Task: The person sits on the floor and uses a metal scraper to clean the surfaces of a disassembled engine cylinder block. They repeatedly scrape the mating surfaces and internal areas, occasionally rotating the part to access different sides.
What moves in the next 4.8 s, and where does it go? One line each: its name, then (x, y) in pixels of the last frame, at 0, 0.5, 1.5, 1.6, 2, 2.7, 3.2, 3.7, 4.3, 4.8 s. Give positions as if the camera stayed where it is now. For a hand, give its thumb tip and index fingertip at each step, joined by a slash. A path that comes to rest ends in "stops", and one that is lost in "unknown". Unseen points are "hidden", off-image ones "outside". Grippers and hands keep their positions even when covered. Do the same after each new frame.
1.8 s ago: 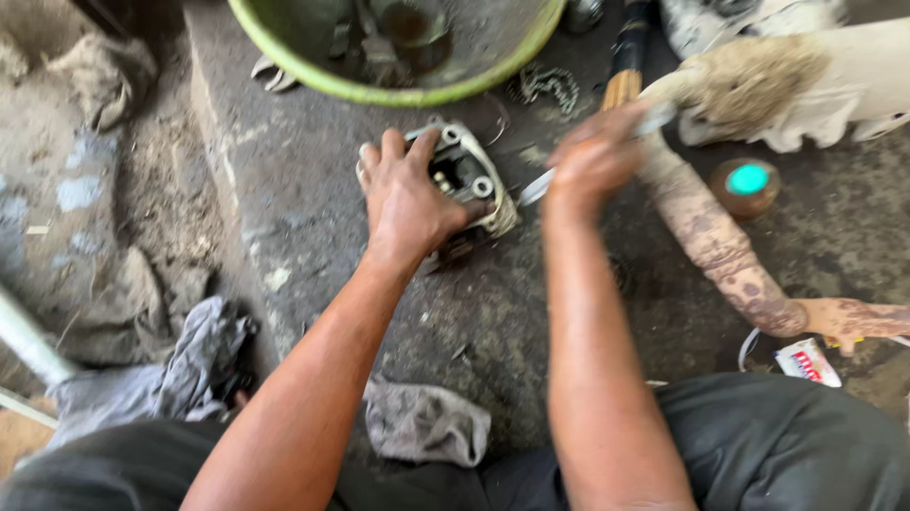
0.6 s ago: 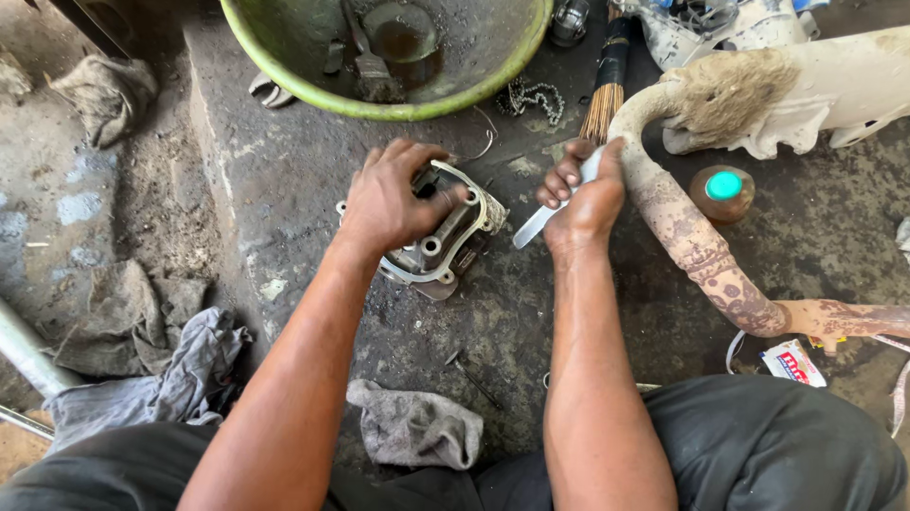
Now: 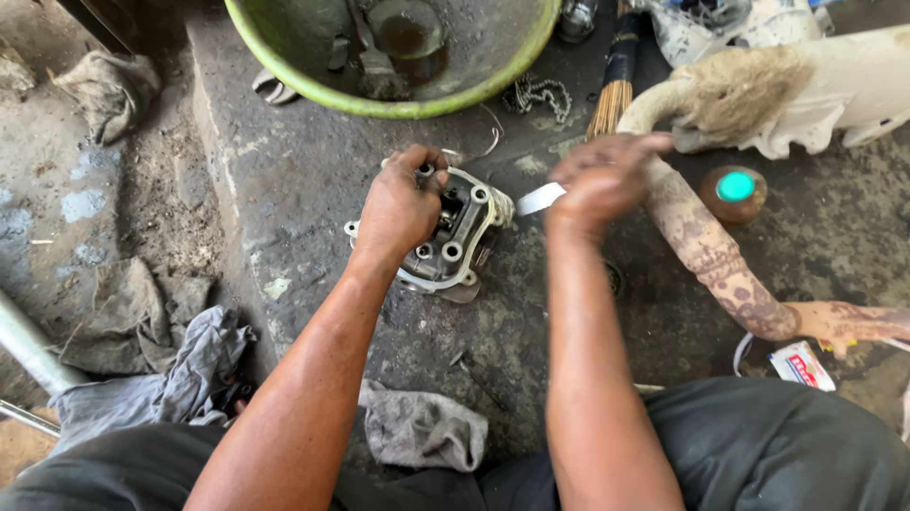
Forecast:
finned metal engine cylinder head: (446, 231) (450, 228) (415, 245) (416, 243) (411, 242) (420, 248) (420, 250) (422, 246) (424, 254) (423, 244)
flat metal scraper: (547, 194) (576, 208) (586, 191) (574, 189) (511, 202) (570, 187) (514, 213) (530, 195) (553, 196) (511, 219)
left hand: (440, 179)/(435, 168) (477, 258)/(432, 162) (382, 186)/(401, 191) (385, 190)/(402, 192) (388, 189)/(406, 195) (386, 199)/(403, 200) (391, 194)/(408, 194) (396, 195)/(409, 205) (403, 193)/(417, 196) (406, 190)/(417, 194)
right hand: (663, 151)/(606, 169) (677, 126)/(619, 155) (808, 153)/(663, 167) (823, 155)/(667, 171) (645, 150)/(568, 157) (711, 145)/(622, 155) (643, 136)/(576, 157) (671, 146)/(590, 167) (730, 155)/(630, 171) (663, 154)/(590, 172)

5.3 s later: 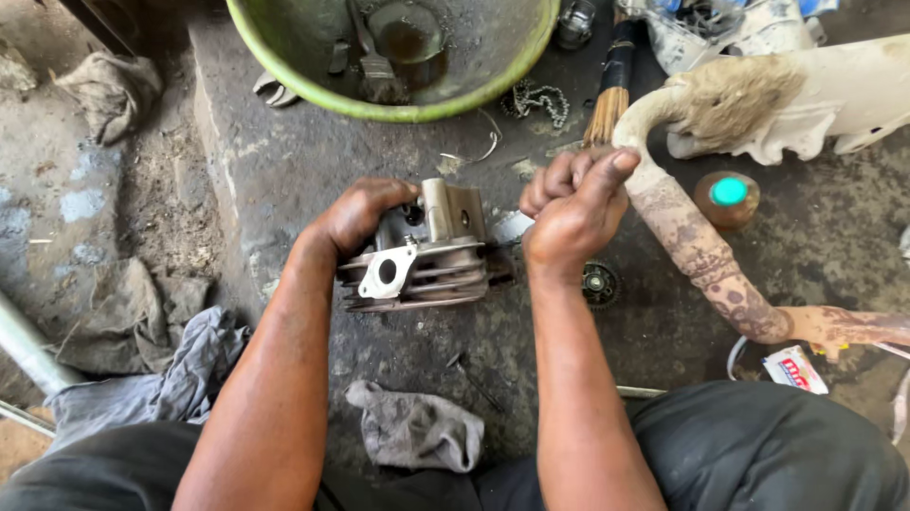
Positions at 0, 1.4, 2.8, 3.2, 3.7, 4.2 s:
finned metal engine cylinder head: (425, 251) (423, 255) (422, 255) (449, 244) (472, 232) (480, 241)
flat metal scraper: (515, 224) (520, 230) (512, 245) (569, 151) (583, 153) (600, 156)
left hand: (406, 198)/(416, 208) (402, 196)/(416, 206) (410, 191)/(413, 193) (427, 190)/(394, 194) (489, 175)/(453, 144) (498, 243)/(497, 178)
right hand: (644, 165)/(584, 191) (631, 166)/(570, 186) (549, 135)/(534, 179) (552, 148)/(524, 180) (542, 178)/(519, 181) (627, 121)/(590, 132)

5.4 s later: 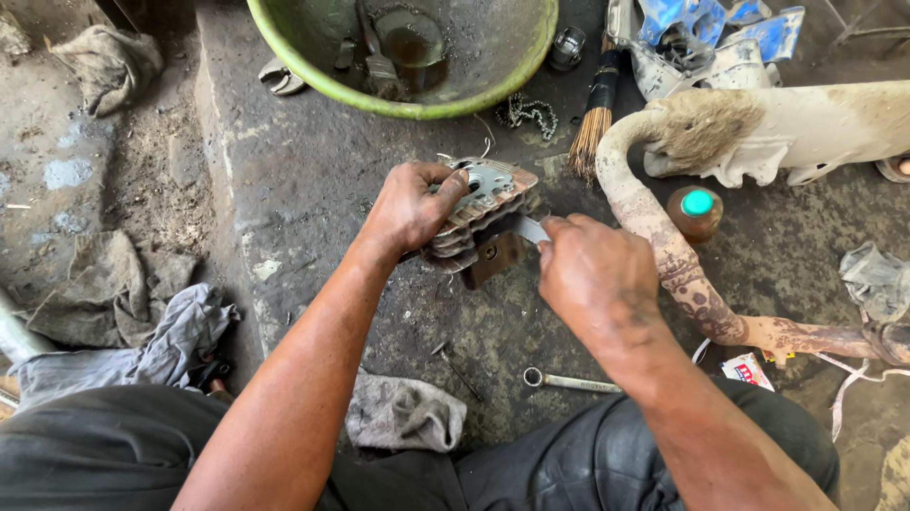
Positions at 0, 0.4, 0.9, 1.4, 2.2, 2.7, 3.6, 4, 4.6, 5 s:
finned metal engine cylinder head: (475, 219) (475, 216) (475, 216) (474, 214) (476, 212) (484, 212) (471, 194) (469, 195) (489, 203) (489, 214)
flat metal scraper: (533, 231) (526, 227) (532, 226) (526, 248) (491, 252) hidden hidden hidden (521, 229) (526, 224)
left hand: (463, 177)/(458, 181) (458, 169)/(457, 183) (460, 171)/(456, 181) (454, 169)/(451, 186) (453, 164)/(451, 184) (472, 202)/(460, 179) (450, 152)/(431, 167) (453, 156)/(435, 174) (481, 199)/(461, 187) (484, 205)/(465, 196)
right hand: (545, 245)/(550, 229) (530, 230)/(548, 260) (556, 237)/(536, 221) (531, 266)/(529, 244) (507, 297)/(517, 282) (502, 275)/(510, 270) (497, 257)/(495, 257) (502, 271)/(514, 257) (532, 245)/(552, 233) (532, 241)/(539, 258)

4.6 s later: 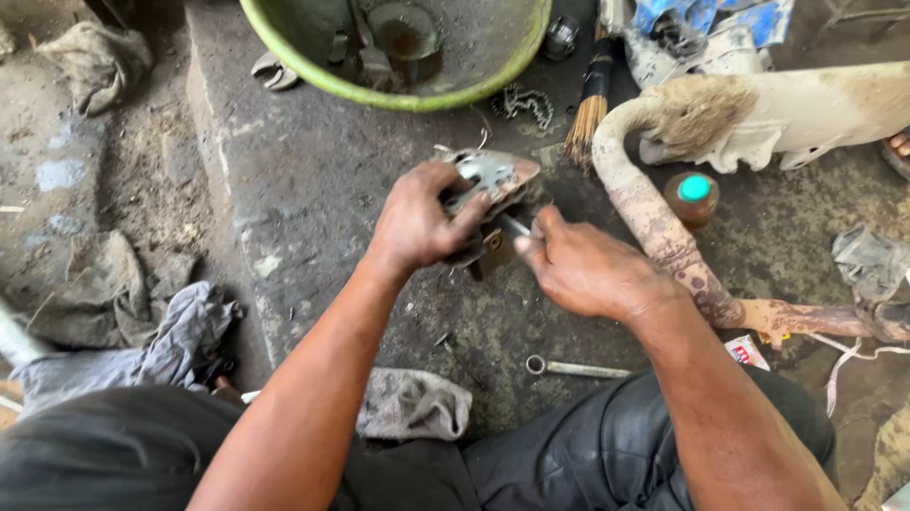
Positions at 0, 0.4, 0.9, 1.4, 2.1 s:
flat metal scraper: (518, 227) (522, 223) (528, 217) (535, 221) (545, 225)
right hand: (529, 243)/(548, 231) (529, 239)/(536, 255) (543, 228)/(565, 243) (546, 244)/(556, 236) (546, 233)/(552, 228)

